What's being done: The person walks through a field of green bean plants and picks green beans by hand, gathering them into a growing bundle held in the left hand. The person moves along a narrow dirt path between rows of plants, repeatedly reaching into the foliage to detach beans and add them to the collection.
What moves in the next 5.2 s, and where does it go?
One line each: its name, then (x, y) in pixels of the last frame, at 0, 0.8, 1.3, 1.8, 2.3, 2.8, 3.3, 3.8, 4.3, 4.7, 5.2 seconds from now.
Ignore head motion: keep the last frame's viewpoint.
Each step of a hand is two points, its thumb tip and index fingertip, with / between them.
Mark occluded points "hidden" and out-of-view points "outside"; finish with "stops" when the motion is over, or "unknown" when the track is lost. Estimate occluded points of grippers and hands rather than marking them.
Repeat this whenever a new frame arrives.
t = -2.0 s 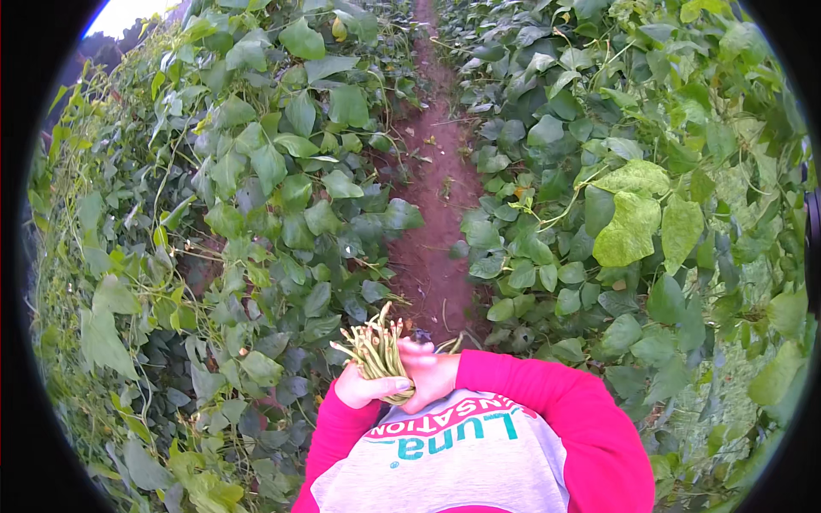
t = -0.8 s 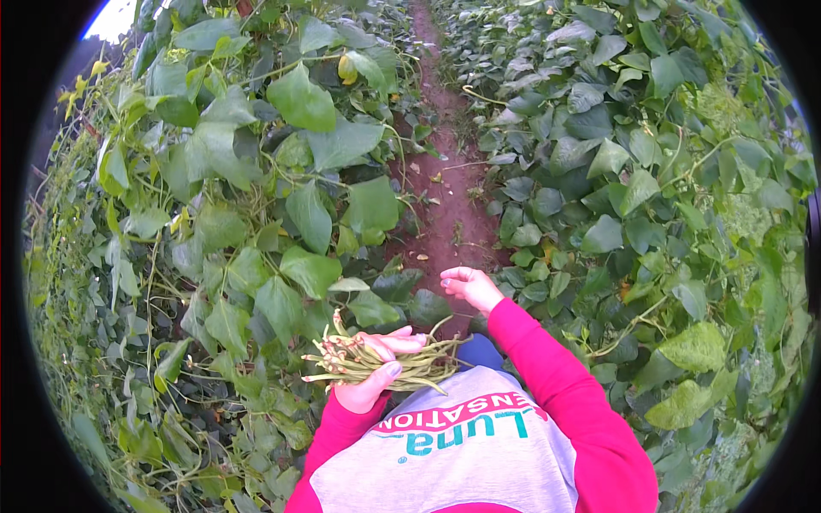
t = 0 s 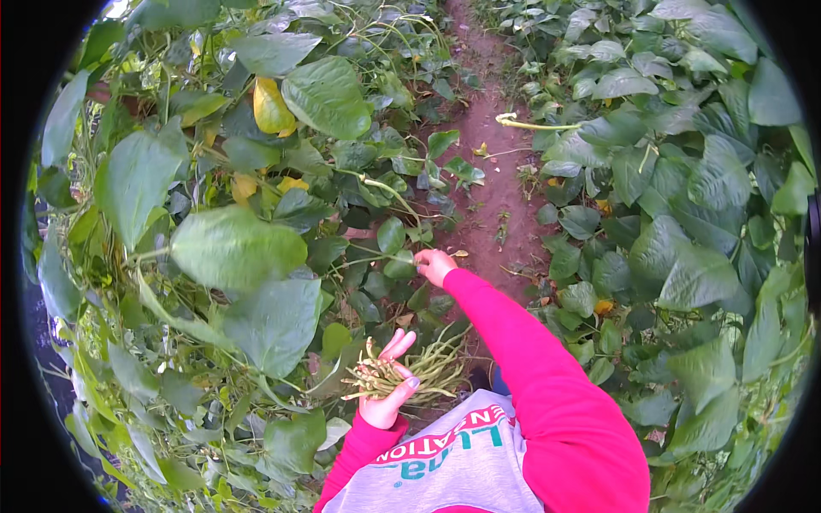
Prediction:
bundle of long green beans: (400, 374) (388, 354) (389, 355) (393, 326) (490, 217) (594, 136) (474, 52) (476, 108) (459, 113) (474, 93) (479, 60)
single green bean pod: (385, 259) (396, 293) (378, 286) (419, 291) hidden hidden hidden hidden hidden hidden hidden
left hand: (414, 384)/(408, 386) (400, 360)/(394, 356) (400, 360)/(390, 353) (418, 324)/(370, 279) (523, 231)/(518, 197) (575, 160)/(583, 116) (470, 62)/(470, 48) (471, 106)/(477, 103) (457, 116)/(462, 112) (465, 95)/(470, 91) (471, 64)/(477, 58)
right hand: (415, 272)/(413, 260) (383, 284)/(374, 281) (355, 257)/(357, 263) (404, 266)/(386, 270) (539, 206)/(520, 160) (465, 180)/(476, 126) (453, 108)/(453, 110) (411, 36)/(418, 30) (636, 85)/(638, 80) (647, 82)/(651, 82) (656, 66)/(652, 51)

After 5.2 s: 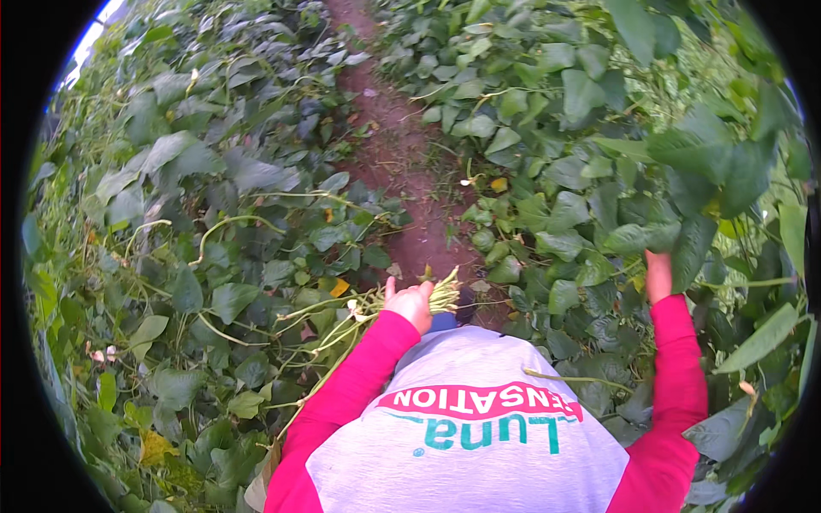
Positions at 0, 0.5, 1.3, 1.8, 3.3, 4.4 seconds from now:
bundle of long green beans: (430, 299) (445, 305) (441, 285) (425, 178) (348, 60) (337, 35)
single green bean pod: hidden hidden hidden (630, 289) (349, 27) hidden
left hand: (421, 311)/(425, 292) (434, 314)/(441, 299) (436, 296)/(445, 281) (424, 194)/(419, 177) (356, 63)/(361, 49) (351, 81)/(338, 85)
right hand: (649, 253)/(648, 230) (647, 252)/(648, 232) (658, 309)/(664, 304) (645, 273)/(647, 265) (357, 11)/(360, 13) (325, 35)/(329, 31)

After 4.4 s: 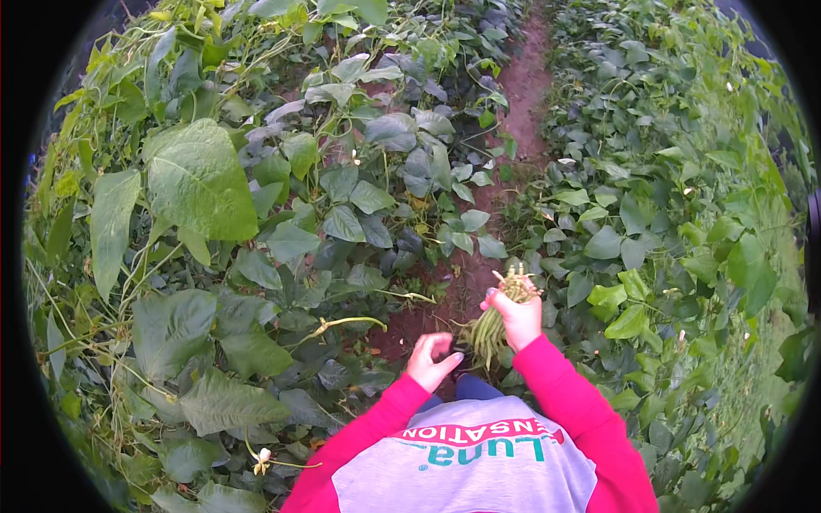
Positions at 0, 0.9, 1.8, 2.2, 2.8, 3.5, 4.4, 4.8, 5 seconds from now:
bundle of long green beans: (500, 310) (399, 446) (385, 343) (417, 311) (456, 154) (408, 180) (477, 127) (498, 87) (483, 108)
left hand: (467, 363)/(453, 337) (347, 407)/(426, 366) (512, 232)/(518, 179) (520, 182)/(508, 149) (548, 183)/(559, 177) (492, 184)/(493, 179) (517, 146)/(513, 137) (519, 102)/(516, 94) (512, 101)/(509, 94)
right hand: (489, 293)/(499, 286) (472, 405)/(460, 408) (462, 338)/(449, 330) (513, 309)/(500, 279) (563, 232)/(560, 227) (524, 184)/(519, 186) (577, 166)/(578, 166) (542, 163)/(540, 163) (522, 174)/(516, 174)

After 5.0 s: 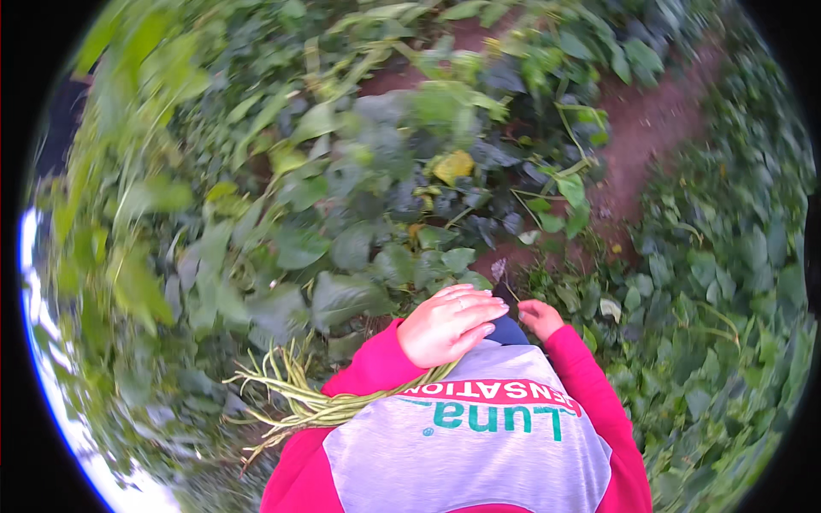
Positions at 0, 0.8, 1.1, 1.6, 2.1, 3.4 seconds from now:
bundle of long green beans: (340, 407) (346, 409) (363, 419) (367, 426) (363, 422) (483, 248)
left hand: (487, 330)/(500, 310) (385, 313)/(385, 296) (377, 321)/(374, 306) (354, 336)/(348, 324) (350, 335)/(345, 323) (563, 228)/(578, 220)
right hand: (521, 315)/(520, 305) (487, 262)/(483, 259) (490, 259)/(488, 257) (470, 241)/(469, 239) (464, 259)/(464, 258) (597, 278)/(597, 273)

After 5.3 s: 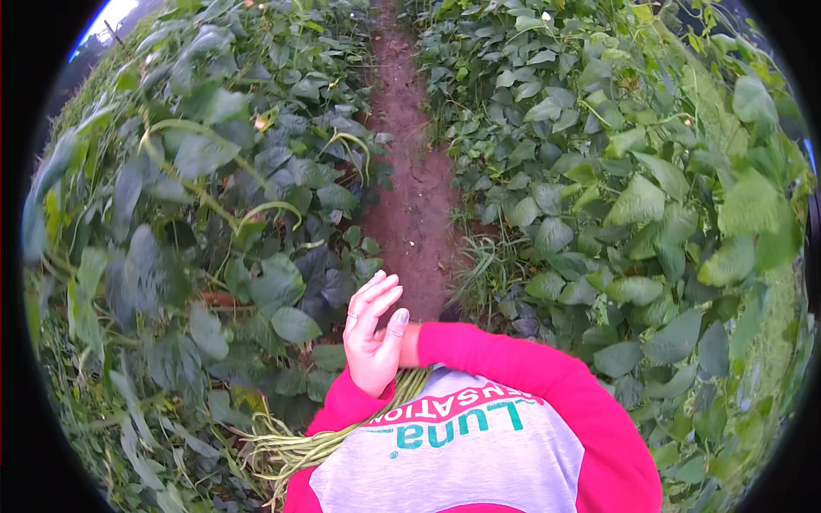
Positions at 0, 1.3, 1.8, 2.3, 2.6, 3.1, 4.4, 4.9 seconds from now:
bundle of long green beans: (344, 436) (393, 247) (376, 187) (402, 145) (379, 132) (371, 134) (381, 102) (373, 70)
left hand: (393, 320)/(392, 295) (431, 213)/(445, 213) (395, 181)/(425, 170) (403, 140)/(410, 141) (381, 127)/(384, 128) (372, 132)/(374, 134) (383, 99)/(386, 101) (371, 66)/(373, 67)
right hand: (377, 325)/(365, 323) (463, 262)/(443, 254) (431, 201)/(412, 201) (405, 157)/(400, 162) (417, 123)/(415, 130) (467, 121)/(462, 124) (455, 109)/(456, 112) (415, 57)/(414, 60)

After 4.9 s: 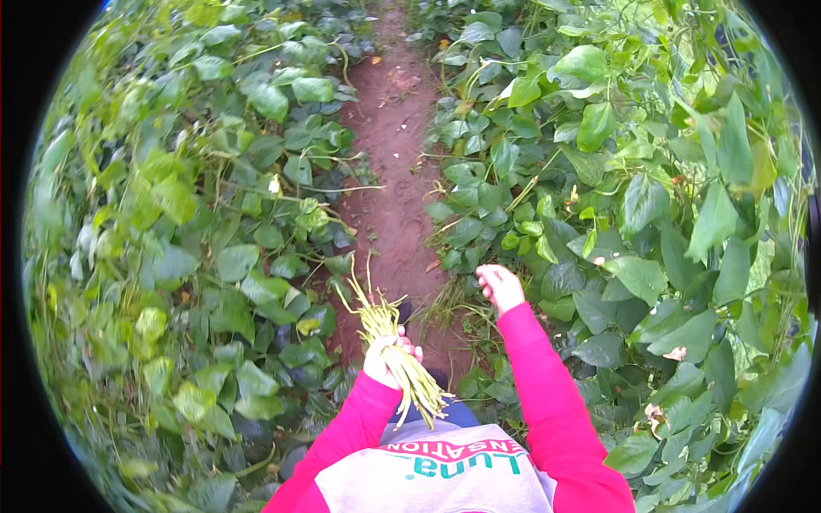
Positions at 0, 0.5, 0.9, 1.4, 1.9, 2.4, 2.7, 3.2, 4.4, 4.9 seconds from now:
bundle of long green beans: (398, 357) (367, 291) (371, 239) (386, 229) (402, 212) (418, 215) (432, 223) (426, 183) (316, 230) (267, 252)
long curved green bean pod: (520, 199) (513, 197) (518, 178) (511, 171) (531, 175) (526, 150) (449, 91) (447, 127) hidden hidden
left hand: (393, 338)/(398, 333) (368, 274)/(373, 270) (380, 238)/(384, 229) (402, 230)/(403, 219) (419, 212)/(419, 201) (429, 203)/(428, 197) (432, 201)/(441, 199) (429, 165)/(441, 163) (390, 168)/(425, 178) (286, 209)/(301, 256)
right hand: (483, 269)/(479, 271) (538, 190)/(538, 187) (546, 168)/(544, 170) (538, 165)/(531, 160) (569, 161)/(563, 153) (556, 143)/(551, 152) (472, 155)/(469, 180) (541, 194)/(508, 196) (416, 279)/(379, 224) (406, 283)/(396, 227)

